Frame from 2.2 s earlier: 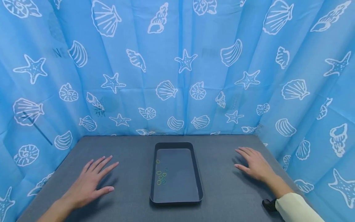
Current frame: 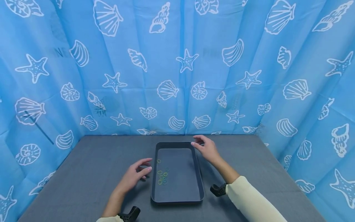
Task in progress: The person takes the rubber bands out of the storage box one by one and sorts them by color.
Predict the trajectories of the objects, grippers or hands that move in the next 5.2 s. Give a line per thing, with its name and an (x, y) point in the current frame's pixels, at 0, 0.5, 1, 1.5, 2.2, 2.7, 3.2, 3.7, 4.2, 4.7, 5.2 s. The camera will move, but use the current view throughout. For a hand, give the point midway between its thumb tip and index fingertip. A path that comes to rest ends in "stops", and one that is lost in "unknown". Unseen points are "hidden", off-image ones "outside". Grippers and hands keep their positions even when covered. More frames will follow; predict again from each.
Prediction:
green rubber band: (167, 169) (167, 169) (167, 169) (167, 169) (166, 169) (167, 169) (166, 167) (170, 155) (180, 147) (194, 148) (200, 153)
left hand: (155, 164) (158, 164) (158, 168) (159, 170) stops
right hand: (196, 141) (185, 145) (173, 153) (168, 160) (170, 168) (170, 168) (170, 165) (174, 153) (184, 145) (198, 146) (204, 152)

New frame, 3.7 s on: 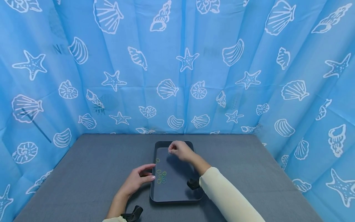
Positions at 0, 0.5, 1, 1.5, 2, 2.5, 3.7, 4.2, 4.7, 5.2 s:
green rubber band: (170, 154) (180, 147) (194, 147) (199, 152) (203, 155) (203, 154) hidden hidden (202, 153) (202, 153)
right hand: (173, 152) (183, 144) (197, 145) (203, 151) (207, 153) (206, 152) (198, 140) (186, 141) (171, 149) (165, 164)

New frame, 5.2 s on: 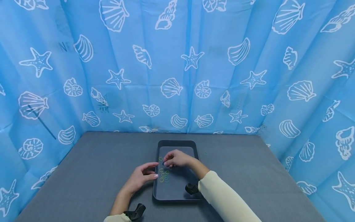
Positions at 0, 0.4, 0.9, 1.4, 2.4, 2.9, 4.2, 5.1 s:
yellow rubber band: (166, 172) (166, 172) (166, 172) (166, 173) (170, 165) (181, 155) (206, 157) (208, 158)
right hand: (168, 163) (168, 169) (169, 172) (169, 172) (174, 164) (184, 153) (210, 155) (211, 157)

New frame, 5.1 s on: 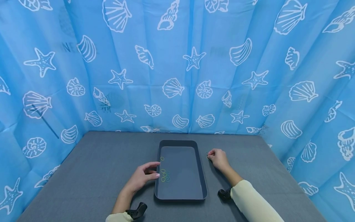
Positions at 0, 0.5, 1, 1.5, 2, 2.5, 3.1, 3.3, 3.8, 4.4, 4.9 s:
yellow rubber band: (163, 158) (163, 158) (163, 158) (163, 158) (163, 158) (163, 158) (163, 158) (162, 159) (163, 160) (166, 162) (170, 156)
right hand: (212, 157) (212, 154) (207, 146) (195, 141) (182, 145) (170, 153) (165, 157) (165, 158) (166, 160) (169, 161) (174, 154)

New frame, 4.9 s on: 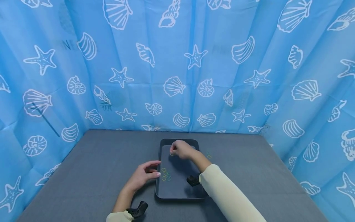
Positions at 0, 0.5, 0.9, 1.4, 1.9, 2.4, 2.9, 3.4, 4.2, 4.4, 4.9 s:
yellow rubber band: (171, 155) (183, 146) (194, 144) (204, 151) (211, 157) stops
right hand: (175, 153) (186, 144) (197, 142) (208, 148) (215, 156) (218, 156) (218, 155) (215, 148) (194, 145) (188, 147) (174, 157)

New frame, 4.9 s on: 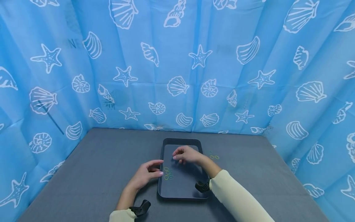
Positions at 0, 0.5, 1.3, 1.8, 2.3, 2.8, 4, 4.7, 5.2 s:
yellow rubber band: (166, 168) (166, 168) (166, 169) (166, 169) (167, 166) (171, 162) (201, 151) (216, 155) (221, 158)
right hand: (177, 157) (171, 161) (169, 167) (170, 168) (170, 166) (174, 160) (205, 149) (221, 154) (226, 157)

